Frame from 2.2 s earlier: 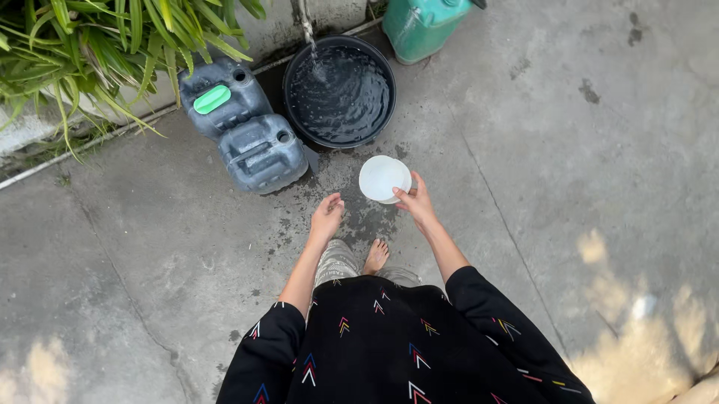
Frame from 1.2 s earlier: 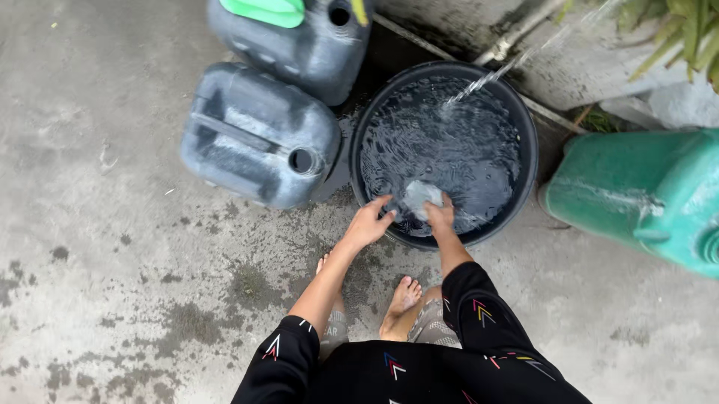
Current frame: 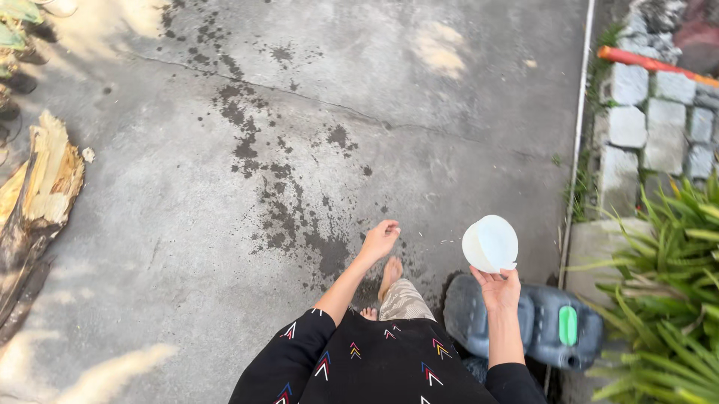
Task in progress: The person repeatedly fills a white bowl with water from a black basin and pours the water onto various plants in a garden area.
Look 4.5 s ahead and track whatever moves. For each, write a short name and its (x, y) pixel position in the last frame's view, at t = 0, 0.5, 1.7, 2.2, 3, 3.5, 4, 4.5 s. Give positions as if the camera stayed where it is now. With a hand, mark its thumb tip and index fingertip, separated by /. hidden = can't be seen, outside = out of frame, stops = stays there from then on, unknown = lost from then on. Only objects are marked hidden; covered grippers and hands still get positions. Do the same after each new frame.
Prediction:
white plastic bowl: (490, 244) (448, 69) outside outside outside outside outside outside
left hand: (399, 229)/(397, 222) (343, 98)/(341, 96) outside outside outside outside outside outside
right hand: (503, 266)/(498, 253) (463, 79)/(465, 76) outside outside outside outside outside outside

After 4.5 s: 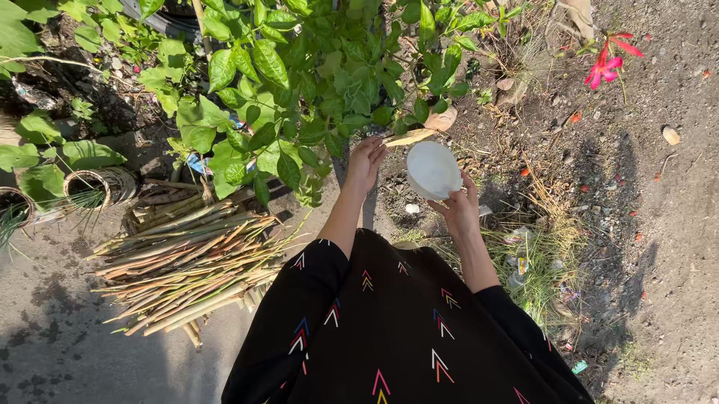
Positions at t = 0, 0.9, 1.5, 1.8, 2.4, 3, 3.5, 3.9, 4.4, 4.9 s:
white plastic bowl: (434, 171) (433, 165) (434, 150) (449, 123) (464, 241) (333, 253) outside outside outside outside
left hand: (371, 142)/(376, 135) (374, 140)/(374, 129) (371, 154)/(371, 145) (378, 148)/(378, 139) (380, 197)/(379, 187) (311, 297)/(307, 283) outside outside outside outside
right hand: (452, 193)/(460, 173) (448, 186)/(458, 167) (426, 153)/(460, 142) (442, 131)/(478, 124) (467, 237)/(489, 238) (354, 267)/(355, 239) outside outside outside outside

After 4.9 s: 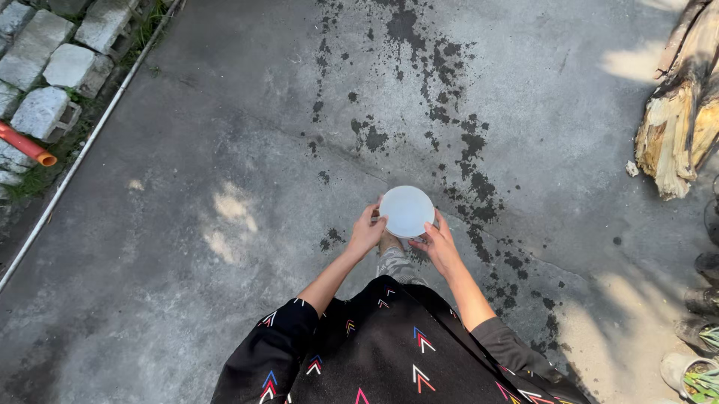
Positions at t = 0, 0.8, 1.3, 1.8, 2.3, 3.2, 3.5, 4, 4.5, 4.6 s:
white plastic bowl: (407, 212) outside outside outside outside outside outside outside (249, 110) (249, 148)
left hand: (385, 220)/(380, 207) outside outside outside outside outside outside outside (300, 134)/(300, 147) (299, 170)/(297, 180)
right hand: (429, 225)/(430, 210) outside outside outside outside outside outside outside (228, 87)/(225, 110) (227, 122)/(225, 145)

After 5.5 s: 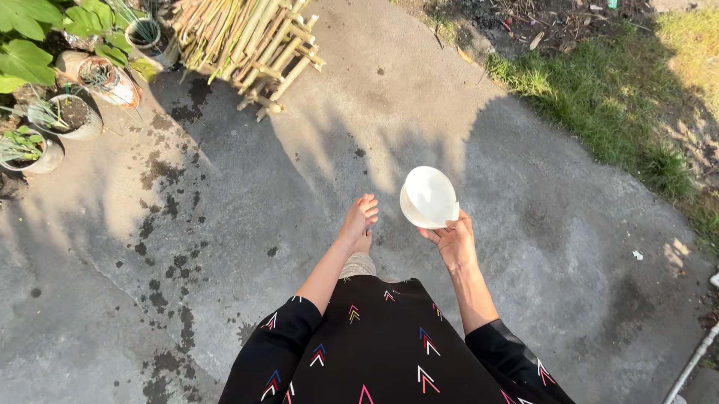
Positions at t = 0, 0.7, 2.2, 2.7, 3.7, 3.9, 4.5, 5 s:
white plastic bowl: (429, 198) outside outside outside outside outside outside outside
left hand: (366, 198)/(373, 197) outside outside outside outside outside outside outside
right hand: (449, 219)/(449, 202) outside outside outside outside outside outside outside

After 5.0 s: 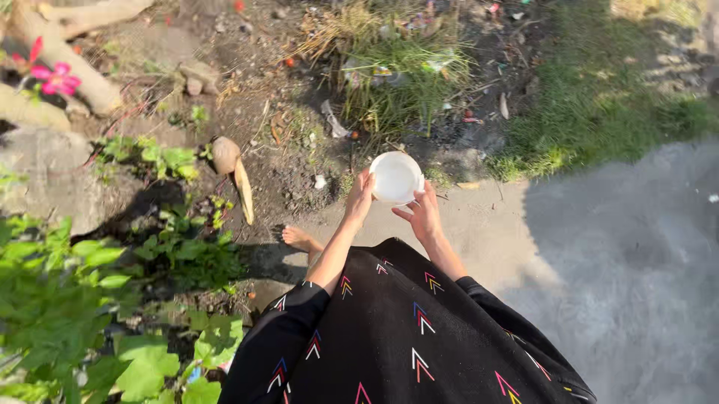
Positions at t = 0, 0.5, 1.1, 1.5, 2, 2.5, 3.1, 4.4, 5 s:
white plastic bowl: (395, 178) (567, 278) outside outside outside outside outside outside outside
left hand: (371, 178)/(374, 173) (551, 259)/(550, 252) outside outside outside outside outside outside outside
right hand: (419, 195)/(422, 179) (579, 302)/(582, 299) outside outside outside outside outside outside outside

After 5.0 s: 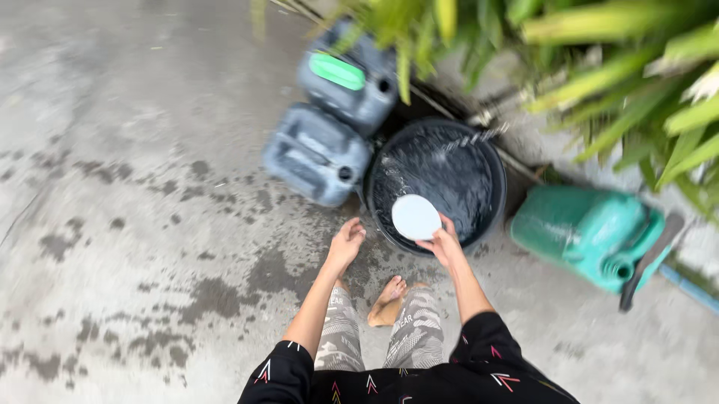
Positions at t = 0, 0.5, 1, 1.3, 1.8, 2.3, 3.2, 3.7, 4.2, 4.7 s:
white plastic bowl: (416, 218) (229, 228) outside outside outside outside outside outside outside outside
left hand: (362, 233)/(357, 220) (188, 262)/(196, 251) outside outside outside outside outside outside outside outside
right hand: (433, 231)/(436, 210) (260, 237)/(259, 209) outside outside outside outside outside outside outside outside

